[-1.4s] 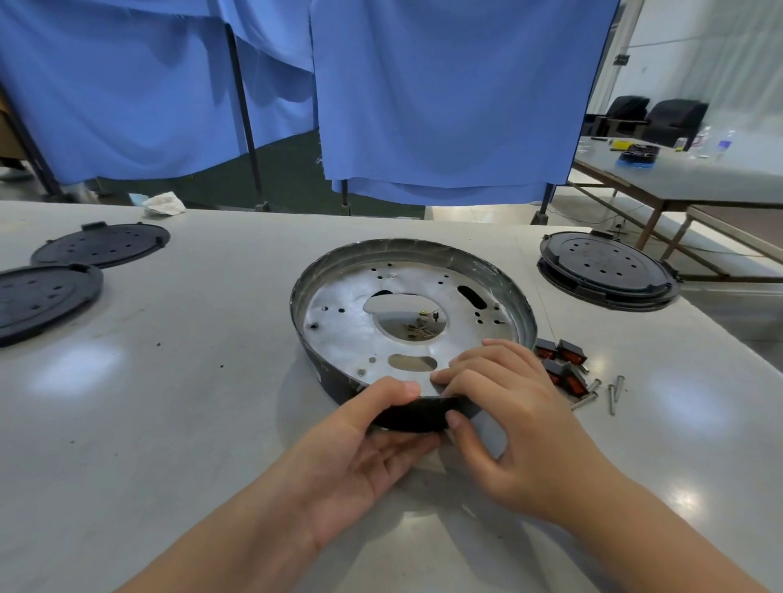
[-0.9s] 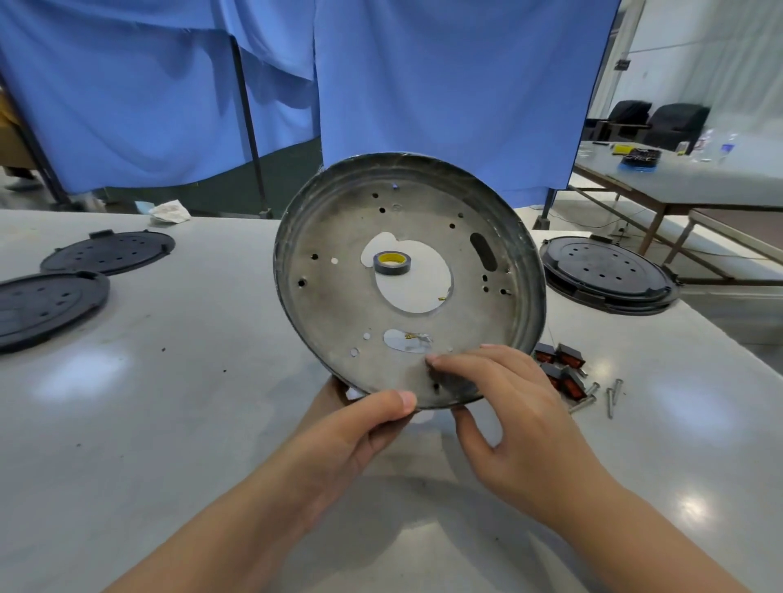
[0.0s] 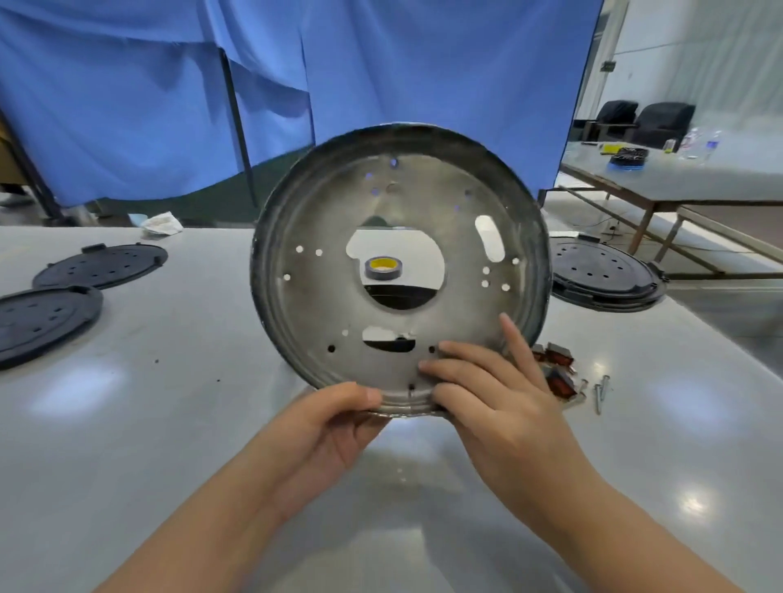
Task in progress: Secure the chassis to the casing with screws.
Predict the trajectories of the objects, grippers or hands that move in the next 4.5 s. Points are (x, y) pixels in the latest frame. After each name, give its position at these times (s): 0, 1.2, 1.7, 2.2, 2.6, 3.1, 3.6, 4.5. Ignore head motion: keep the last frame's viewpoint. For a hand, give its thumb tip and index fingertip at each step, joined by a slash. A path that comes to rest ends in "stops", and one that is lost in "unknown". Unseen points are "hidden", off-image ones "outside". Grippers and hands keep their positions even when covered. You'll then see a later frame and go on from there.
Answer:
round perforated metal chassis: (400, 269) (403, 330) (414, 317) (442, 312) (577, 299) (600, 342) stops
black plastic ring casing: (400, 281) (381, 365) (366, 359) (373, 350) (384, 347) (378, 341) (380, 328) (381, 327)
small silver nut: hidden (396, 411) (397, 416) (393, 421) (390, 421) (383, 417) (401, 396) (434, 395)
left hand: (384, 395)/(416, 364) (334, 337)/(400, 365) (351, 362)/(394, 386) (377, 381)/(394, 389) (374, 384)/(378, 385) (365, 379)/(363, 387) (368, 364)/(413, 371) (369, 384)/(420, 385)
right hand: (453, 384)/(442, 391) (446, 393)/(437, 391) (453, 372)/(447, 374) (477, 361)/(469, 358) (557, 328)/(560, 320) (543, 357)/(546, 357) (408, 408)/(417, 417) (438, 389)/(431, 393)

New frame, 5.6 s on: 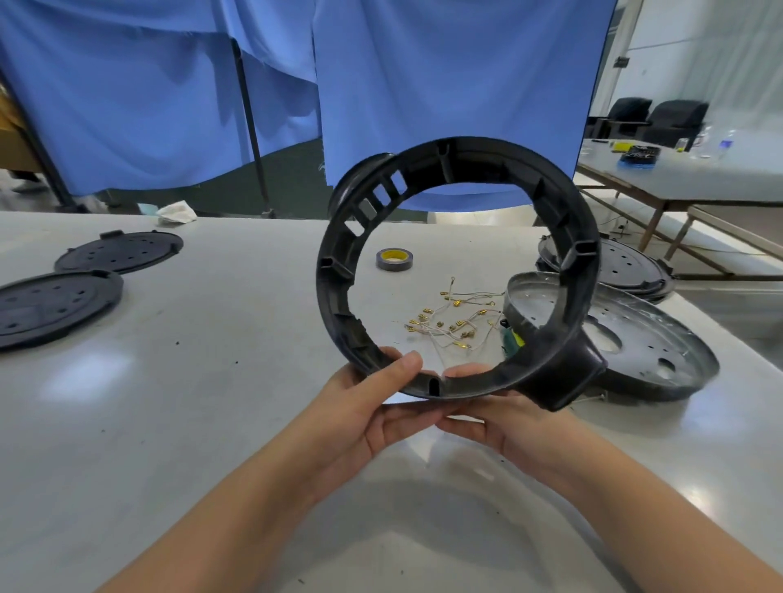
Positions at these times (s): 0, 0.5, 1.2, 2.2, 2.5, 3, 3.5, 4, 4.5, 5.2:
round perforated metal chassis: (615, 337) (615, 337) (615, 337) (615, 337) (623, 326) (624, 318) (533, 276) (528, 275) (512, 270) (456, 316)
black plastic ring casing: (458, 269) (432, 277) (426, 266) (425, 311) (391, 294) (435, 339) (410, 361) (376, 362) (332, 380) (379, 403)
left hand: (420, 359)/(414, 368) (414, 354)/(409, 355) (439, 393)/(421, 370) (418, 386)/(426, 379) (396, 372)/(401, 369) (413, 410)/(419, 409) (390, 436)/(392, 432) (342, 457)/(338, 447) (240, 493)/(279, 457) (341, 475)/(354, 470)
right hand: (442, 398)/(432, 382) (440, 422)/(416, 376) (447, 376)/(434, 372) (455, 395)/(455, 435) (513, 332)/(527, 334) (561, 323)/(570, 330) (524, 340)/(524, 332) (519, 333)/(516, 330) (503, 326)/(500, 318) (471, 370)/(464, 363)

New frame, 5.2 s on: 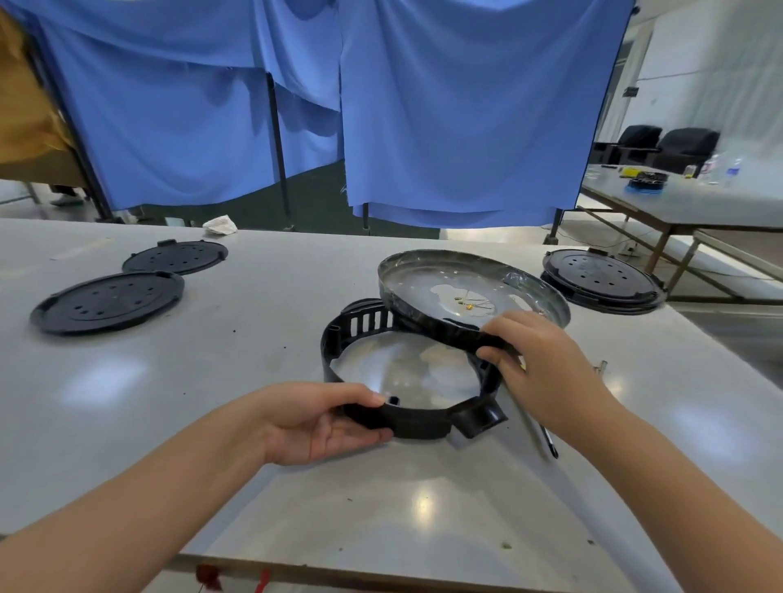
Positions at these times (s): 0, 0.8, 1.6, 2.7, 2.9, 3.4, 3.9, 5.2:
round perforated metal chassis: (472, 300) (442, 316) (444, 310) (440, 303) (440, 300) (441, 303) (444, 305) (451, 321)
black plastic ring casing: (411, 369) (438, 380) (441, 383) (426, 380) (414, 377) (436, 381) (439, 384) (433, 396)
left hand: (383, 419)/(390, 422) (413, 388)/(433, 392) (402, 349)/(436, 386) (411, 349)/(436, 384) (410, 349)/(428, 385) (410, 349)/(437, 386) (408, 356)/(438, 383) (400, 397)/(434, 394)
right hand: (482, 348)/(477, 343) (474, 386)/(466, 382) (464, 365)/(502, 377) (428, 370)/(462, 381) (412, 366)/(445, 378) (456, 380)/(464, 366) (457, 384)/(461, 381) (450, 393)/(459, 391)

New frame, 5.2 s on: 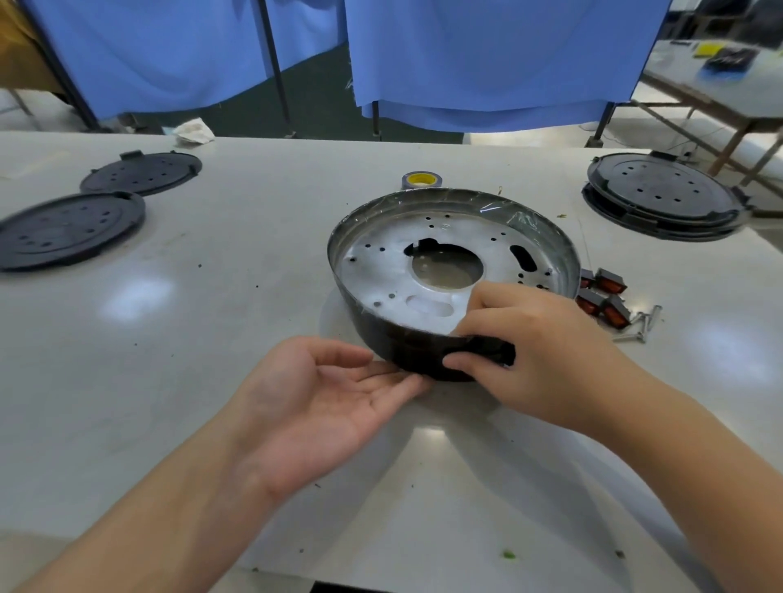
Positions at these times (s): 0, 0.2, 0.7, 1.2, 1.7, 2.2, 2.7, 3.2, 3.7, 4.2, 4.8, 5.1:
black plastic ring casing: (428, 359) (427, 361) (439, 360) (451, 359) (447, 359) (445, 359) (444, 358) (461, 357) stops
long silver screw: (626, 339) (626, 339) (626, 339) (626, 339) (626, 339) (626, 339) (626, 339) (626, 339) (615, 340) (616, 221) (445, 335) (439, 336)
left hand: (378, 370)/(429, 358) (362, 384)/(407, 363) (418, 367)/(432, 316) (444, 363)/(435, 334) (445, 350)/(408, 344) (437, 356)/(397, 342) (435, 353)/(397, 343) (435, 366)/(404, 344) (439, 366)/(400, 340) (440, 364)/(400, 340) (435, 362)/(401, 342) (434, 360)/(404, 343)
right hand: (450, 357)/(463, 353) (450, 361)/(464, 358) (459, 358)/(458, 357) (462, 356)/(477, 355) (464, 349)/(480, 356) (456, 346)/(475, 355) (454, 348)/(473, 357) (596, 277)/(585, 265) (623, 348)/(612, 339) (620, 231)/(605, 223) (449, 311)/(427, 335) (441, 319)/(409, 333)

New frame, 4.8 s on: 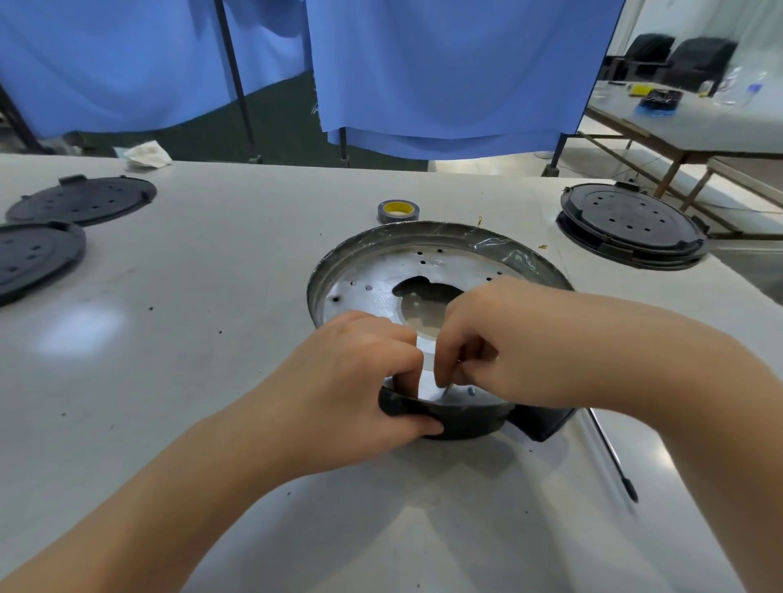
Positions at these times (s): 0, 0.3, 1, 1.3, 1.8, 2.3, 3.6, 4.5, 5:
right hand: (449, 362)/(426, 394) (440, 373)/(405, 391) (423, 392)/(418, 386) (417, 386)/(415, 383) (412, 385)/(444, 386) (422, 388)/(409, 398) (434, 378)/(419, 383) (419, 375)/(434, 380) (417, 384)/(440, 389)

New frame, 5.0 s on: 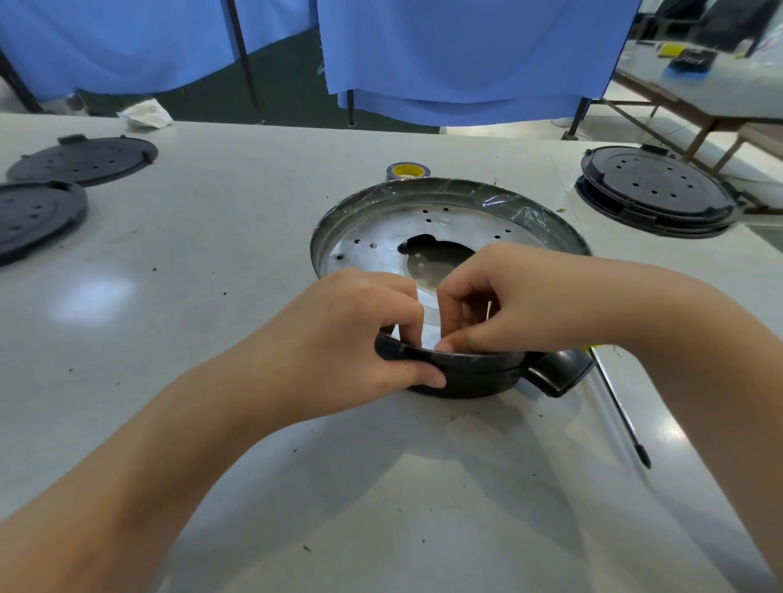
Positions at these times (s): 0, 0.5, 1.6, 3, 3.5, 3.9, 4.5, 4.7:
black plastic ring casing: (469, 378) (469, 376) (480, 378) (487, 376) (478, 373) stops
green and yellow screwdriver: (592, 352) (592, 352) (592, 334) (528, 165) (493, 162) (489, 162) (496, 162) (501, 154)
left hand: (450, 380)/(406, 358) (449, 379)/(407, 363) (456, 377)/(446, 369) (472, 370)/(449, 368) (456, 374)/(439, 364) stops
right hand: (426, 345)/(449, 350) (432, 345)/(443, 350) (608, 293)/(607, 310) (529, 150)/(524, 117) (494, 175)/(465, 115) (494, 177)/(466, 118) (494, 178)/(473, 110) (500, 165)/(486, 89)

